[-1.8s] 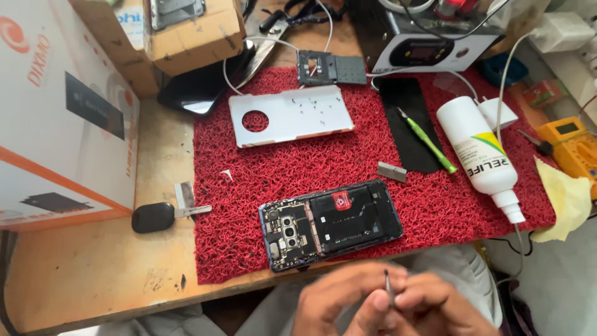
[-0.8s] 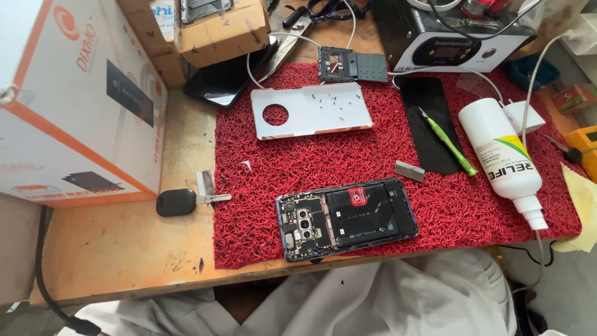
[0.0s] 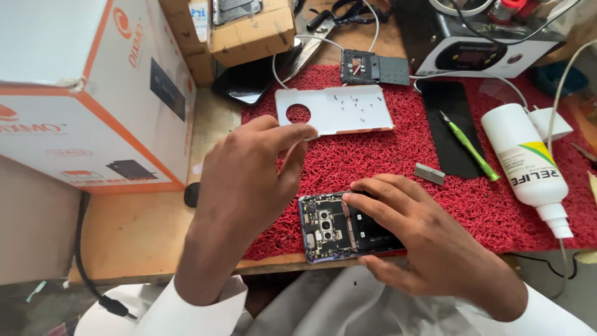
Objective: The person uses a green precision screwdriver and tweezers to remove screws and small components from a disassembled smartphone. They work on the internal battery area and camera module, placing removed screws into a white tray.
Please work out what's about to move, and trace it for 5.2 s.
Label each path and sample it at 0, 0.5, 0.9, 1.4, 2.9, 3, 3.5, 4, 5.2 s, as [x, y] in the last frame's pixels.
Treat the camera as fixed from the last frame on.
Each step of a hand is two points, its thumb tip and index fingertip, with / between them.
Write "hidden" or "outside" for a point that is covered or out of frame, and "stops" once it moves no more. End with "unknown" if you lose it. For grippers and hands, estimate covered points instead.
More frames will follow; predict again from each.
opened smartphone: [353, 225] [349, 224] [350, 224] [366, 234] [359, 215] [362, 218] [368, 233] [369, 243] [374, 246]
metal tweezers: hidden [283, 163] [251, 174] stops
left hand: [302, 145]/[310, 132] [298, 155]/[298, 149] [318, 209]/[312, 179] [336, 283]/[339, 198] [357, 217]/[352, 192] [358, 219]/[354, 195] [361, 230]/[354, 201] [358, 226]/[356, 201] [360, 227]/[363, 205]
right hand: [365, 258]/[346, 191] [359, 259]/[345, 193] [351, 261]/[345, 186] [374, 273]/[365, 193] [433, 226]/[372, 201] [433, 230]/[367, 206] [429, 245]/[371, 201] [428, 259]/[374, 200] [427, 261]/[376, 195]

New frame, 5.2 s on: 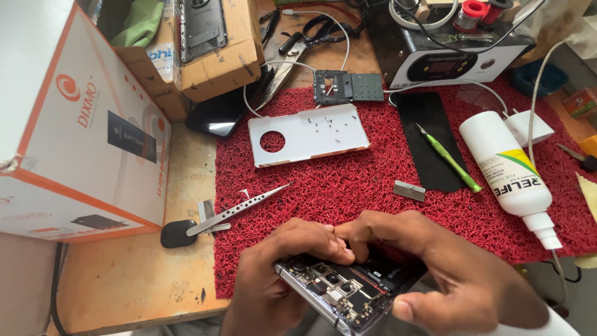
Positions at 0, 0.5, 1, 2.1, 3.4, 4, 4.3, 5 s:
opened smartphone: [353, 287] [349, 287] [353, 291] [345, 287] [297, 205] [300, 206] [306, 212] [291, 219]
green precision screwdriver: [450, 159] [450, 159] [450, 159] [450, 159] [450, 159] [445, 144] [461, 149] [400, 255]
left hand: [334, 269]/[333, 247] [339, 271]/[332, 246] [340, 277]/[336, 251] [327, 272]/[313, 224] [286, 201]/[283, 167] [298, 205]/[282, 165] [310, 213]/[250, 164] [330, 296]/[312, 262]
right hand: [404, 305]/[352, 228] [400, 308]/[367, 225] [395, 323]/[366, 226] [397, 316]/[362, 242] [399, 233]/[400, 221] [443, 160]/[449, 142] [458, 158]/[459, 142] [399, 276]/[386, 247]

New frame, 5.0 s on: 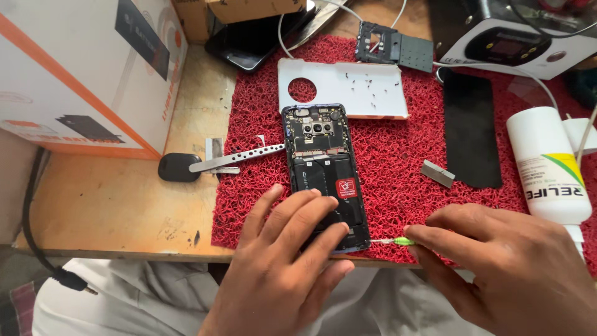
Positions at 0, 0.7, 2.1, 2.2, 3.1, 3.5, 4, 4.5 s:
green precision screwdriver: [424, 242] [411, 239] [485, 169] stops
razor blade: [437, 174] [437, 174] [438, 183] [405, 222] [387, 235] [386, 234] [374, 229] [382, 232]
left hand: [350, 268]/[339, 229] [343, 254]/[342, 233] [373, 265]/[377, 243] [360, 261]/[361, 242] [335, 248]/[345, 240] [336, 250]/[347, 241] [335, 250]/[350, 238] [337, 247]/[351, 237]
right hand: [419, 263]/[414, 230] [410, 253]/[401, 231] [429, 186]/[434, 177] [407, 235]/[400, 218] [390, 252]/[385, 230] [392, 250]/[387, 230] [383, 242]/[380, 240] [390, 234]/[385, 239]

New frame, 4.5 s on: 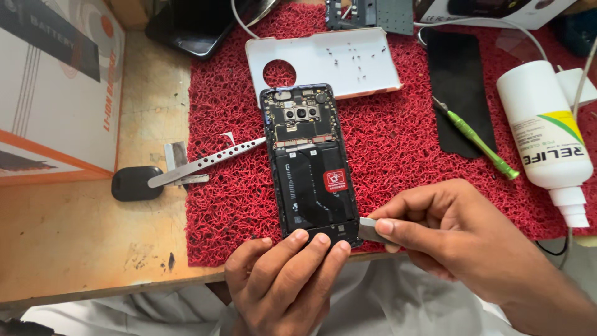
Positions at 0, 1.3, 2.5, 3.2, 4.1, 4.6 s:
opened smartphone: [311, 168] [319, 180] [338, 171] stops
metal tweezers: [213, 160] [213, 160] [439, 247] [322, 261] [420, 275] [424, 264]
razor blade: [375, 231] [405, 167] [405, 167] [405, 167] [500, 265] [485, 168]
left hand: [327, 257]/[341, 244] [361, 246]/[374, 236] [444, 246]/[454, 234] [328, 279]/[348, 289] [477, 270]/[456, 252] [444, 256]/[465, 241]
right hand: [384, 230]/[379, 235] [581, 122]/[591, 98] [464, 315]/[463, 305] [468, 203]/[450, 167] [475, 292]/[530, 275] [498, 171]/[508, 130]

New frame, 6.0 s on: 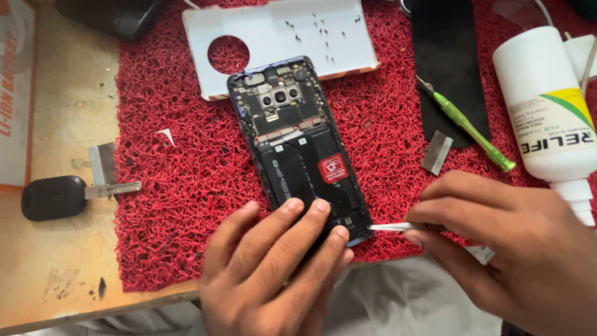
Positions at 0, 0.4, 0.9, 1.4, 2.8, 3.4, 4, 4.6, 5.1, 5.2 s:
opened smartphone: [298, 157] [299, 172] [321, 208] [297, 203] [298, 190] [296, 189] [298, 184] [290, 168] [293, 174] [294, 189]
metal tweezers: [424, 227] [373, 311] [436, 276] [431, 254] [422, 245] [421, 248] [419, 257] [451, 277] [319, 256] [338, 303]
green precision screwdriver: [467, 125] [467, 125] [467, 125] [467, 125] [467, 125] [467, 125] [467, 125] [467, 125] [467, 125] [454, 109]
left hand: [347, 254]/[339, 233] [339, 264]/[342, 245] [352, 283]/[358, 276] [348, 271]/[353, 275] [348, 268]/[353, 264] [342, 265]/[352, 262] [349, 277]/[349, 264] [324, 267]/[319, 252] [301, 285]/[296, 254] [330, 323]/[327, 273]
right hand: [412, 242]/[410, 217] [356, 307]/[360, 287] [424, 283]/[414, 255] [426, 269]/[412, 243] [439, 280]/[402, 240] [425, 275]/[403, 244] [411, 279]/[398, 252] [443, 277]/[442, 267] [459, 151]/[484, 102] [458, 135]/[472, 126]

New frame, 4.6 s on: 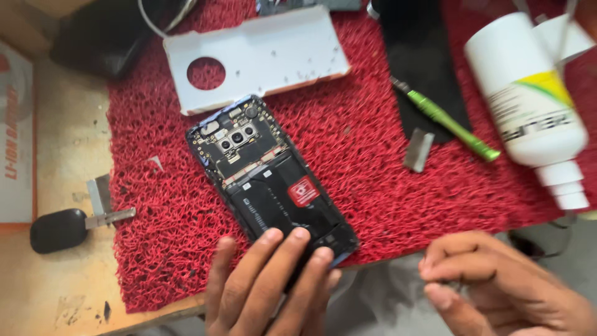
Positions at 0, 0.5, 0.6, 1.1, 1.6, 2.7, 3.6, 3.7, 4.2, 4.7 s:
opened smartphone: [272, 187] [270, 195] [273, 208] [255, 214] [258, 208] stops
metal tweezers: [443, 283] [303, 271] [325, 317] outside [301, 330] [298, 335] stops
green precision screwdriver: [446, 120] [446, 120] [431, 113] [489, 242] [463, 236] [447, 233] [498, 212] [496, 215] [483, 221] [464, 236]
left hand: [316, 280]/[307, 266] [289, 301]/[280, 271] outside/[311, 288] [308, 312]/[290, 284] [308, 296]/[293, 268] stops
right hand: [437, 282]/[433, 273] [426, 160]/[444, 111] [437, 139]/[452, 128] [485, 262]/[455, 224] [449, 251]/[433, 230] [442, 257]/[410, 226] [530, 215]/[533, 200] [518, 213]/[521, 199] [464, 218]/[452, 202] [451, 238]/[438, 176]

